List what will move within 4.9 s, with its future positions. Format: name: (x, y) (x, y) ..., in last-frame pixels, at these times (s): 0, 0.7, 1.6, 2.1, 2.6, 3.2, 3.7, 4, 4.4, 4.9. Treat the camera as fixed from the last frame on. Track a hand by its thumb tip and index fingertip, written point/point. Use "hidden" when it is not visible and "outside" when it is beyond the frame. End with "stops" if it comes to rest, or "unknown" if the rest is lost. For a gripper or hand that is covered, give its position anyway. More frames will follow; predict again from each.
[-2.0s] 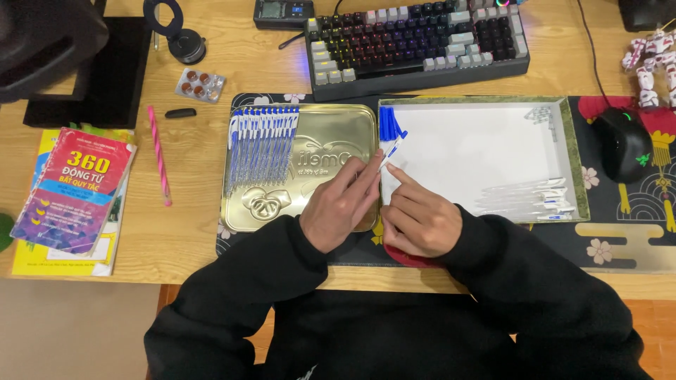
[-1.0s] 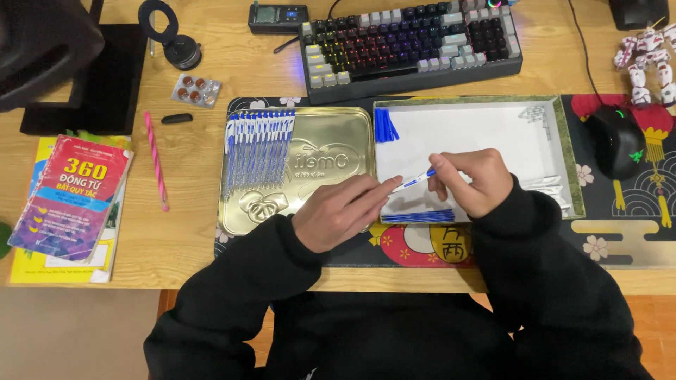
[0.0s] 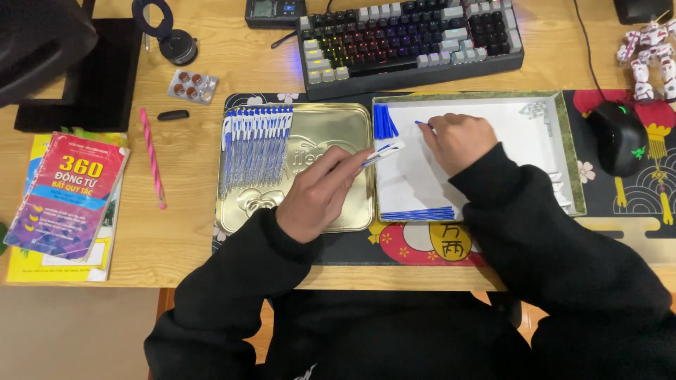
clear and white pen barrel: (372, 158) (372, 158) (375, 160) (382, 172) (383, 176) (382, 177) (382, 177) (383, 178) (383, 171) (379, 185)
blue pen plunger: (421, 123) (389, 122) stops
left hand: (354, 170)/(374, 152) (356, 169)/(372, 152) (355, 169)/(371, 156) (359, 177)/(379, 169) (361, 179)/(378, 172) (362, 179)/(381, 171) (360, 178)/(379, 171) (360, 179)/(381, 172) (358, 176)/(378, 167) (369, 183)/(383, 184)
right hand: (425, 126)/(433, 126) (398, 140)/(393, 132) (415, 139)/(416, 117) unknown

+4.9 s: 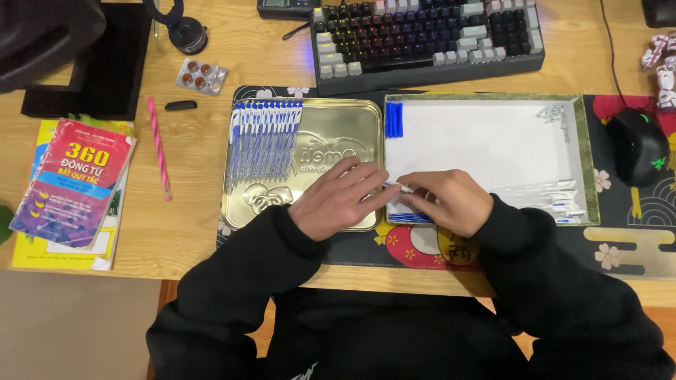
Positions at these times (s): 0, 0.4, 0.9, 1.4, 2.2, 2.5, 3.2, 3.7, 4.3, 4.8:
clear and white pen barrel: (391, 186) (385, 179) (377, 177) (374, 174) (375, 174) (374, 175) (377, 188) (396, 191) (400, 191) (403, 193)
blue ink refill: hidden hidden (442, 166) (440, 174) (403, 208) (404, 208) (422, 209) stops
small metal spring: hidden hidden hidden hidden hidden hidden hidden (407, 195) (461, 156) (567, 107)
left hand: (381, 184)/(395, 186) (373, 177)/(398, 175) (348, 175)/(406, 169) (349, 175)/(403, 164) (362, 173)/(407, 166) (361, 174)/(407, 166) (372, 183)/(415, 175) (389, 195)/(398, 192) (375, 180)/(399, 178) (372, 181)/(402, 179)
right hand: (408, 195)/(399, 180) (419, 186)/(413, 183) (477, 164)/(469, 157) (480, 175)/(469, 164) (414, 208)/(412, 204) (412, 214)/(407, 213) (415, 195)/(407, 181) (410, 202)/(402, 191) (470, 158)/(466, 146) (583, 96)/(585, 98)

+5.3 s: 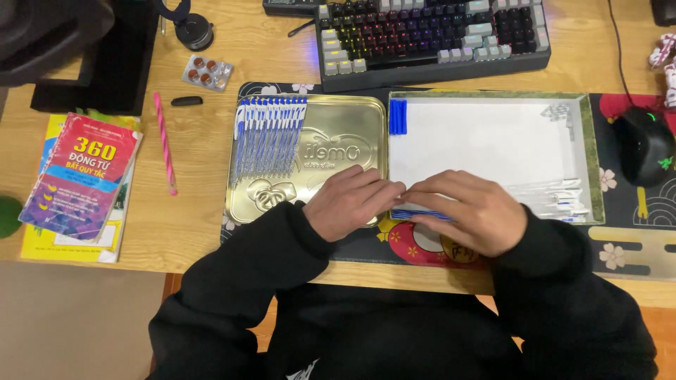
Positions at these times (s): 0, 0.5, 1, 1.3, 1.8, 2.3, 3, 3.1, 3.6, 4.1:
clear and white pen barrel: (414, 195) (424, 201) (539, 193) (538, 199) hidden hidden hidden hidden hidden hidden
blue ink refill: (422, 200) (422, 200) (422, 200) (422, 200) (418, 200) (414, 199) (404, 207) hidden hidden hidden
clear and white pen barrel: (297, 136) (297, 136) (297, 136) (297, 136) (297, 136) (297, 136) (297, 136) (297, 136) (301, 128) (304, 120)
left hand: (398, 196)/(406, 186) (415, 212)/(418, 196) (419, 231)/(432, 192) (419, 232)/(435, 193) (418, 236)/(437, 203) (409, 225)/(430, 197) (290, 119)/(291, 101) (268, 110)/(267, 95) (291, 117)/(291, 109) (302, 125)/(300, 118)
right hand: (415, 212)/(409, 201) (442, 203)/(438, 199) (593, 209)/(578, 191) (596, 214)/(578, 199) (532, 206)/(519, 190) (413, 187)/(418, 182) (409, 201)/(422, 203) (409, 202)/(421, 204) (411, 204)/(416, 207) (412, 207)/(413, 209)

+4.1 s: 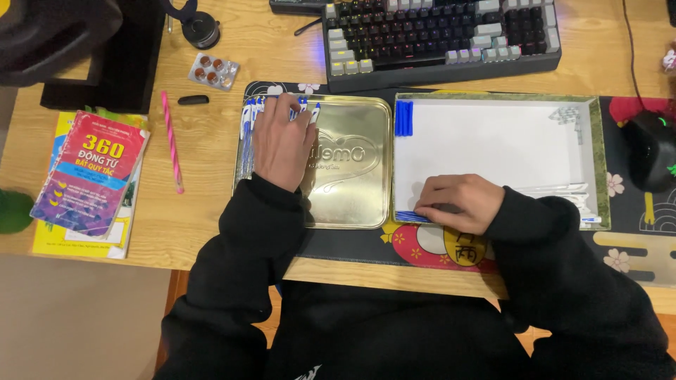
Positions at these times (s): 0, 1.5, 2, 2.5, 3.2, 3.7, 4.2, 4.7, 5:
clear and white pen barrel: (313, 122) (414, 158) (419, 156) (420, 159) (424, 161) (412, 175) (400, 152) stops
blue pen plunger: (318, 106) (436, 143) (439, 140) (439, 143) (443, 150) (466, 134) (489, 118) (426, 133) (425, 137)
left hand: (310, 127)/(308, 120) (409, 168)/(424, 149) (405, 171)/(424, 145) (406, 183)/(424, 147) (403, 183)/(426, 151) (399, 178)/(435, 164) (390, 162)/(410, 139) stops
right hand: (419, 212)/(420, 213) (418, 205)/(415, 204) (415, 208)/(413, 207) (409, 211)/(410, 210) (422, 197)/(424, 214) (452, 160)/(457, 193) (507, 124)/(495, 128) (432, 141)/(438, 136) (430, 147)/(430, 136)

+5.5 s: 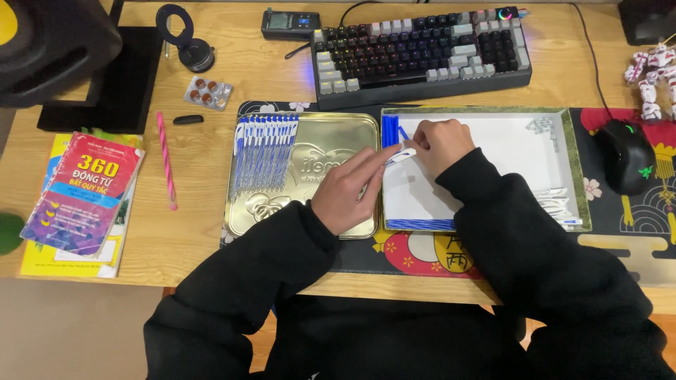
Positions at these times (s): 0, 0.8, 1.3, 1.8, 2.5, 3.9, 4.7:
clear and white pen barrel: (390, 160) (389, 158) (389, 154) (387, 154) (386, 153) (377, 169) (370, 164)
blue ink refill: hidden hidden hidden hidden hidden (425, 166) (402, 213)
left hand: (381, 171)/(401, 147) (380, 168)/(399, 145) (379, 168)/(398, 147) (378, 166)/(397, 144) (376, 166)/(394, 145) (363, 168)/(411, 158) (363, 167)/(403, 150)
right hand: (411, 143)/(418, 140) (408, 149)/(401, 125) (406, 147)/(401, 126) (402, 148)/(398, 128) (405, 151)/(403, 124) (451, 164)/(444, 160) (406, 212)/(407, 208)

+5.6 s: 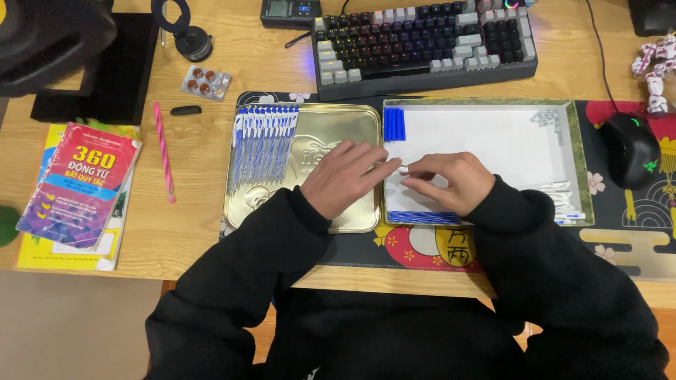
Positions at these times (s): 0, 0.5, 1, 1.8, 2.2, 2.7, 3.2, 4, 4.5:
clear and white pen barrel: (387, 167) (393, 174) (398, 172) (415, 198) (467, 186) (523, 189) (520, 188) hidden hidden
small metal spring: hidden (406, 175) (553, 109) hidden hidden hidden hidden hidden hidden
left hand: (381, 165)/(397, 163) (387, 168)/(391, 172) (376, 160)/(396, 164) (403, 205)/(424, 187) (397, 182)/(415, 156) (384, 173)/(411, 160) (385, 174)/(410, 159) (320, 148)/(323, 136) (325, 143)/(312, 129)
right hand: (409, 181)/(405, 173) (417, 177)/(413, 169) (562, 103)/(566, 106) (410, 205)/(410, 196) (495, 190)/(482, 176) (551, 207)/(533, 192) (544, 205)/(526, 187) (469, 177)/(458, 164) (438, 183)/(432, 176)

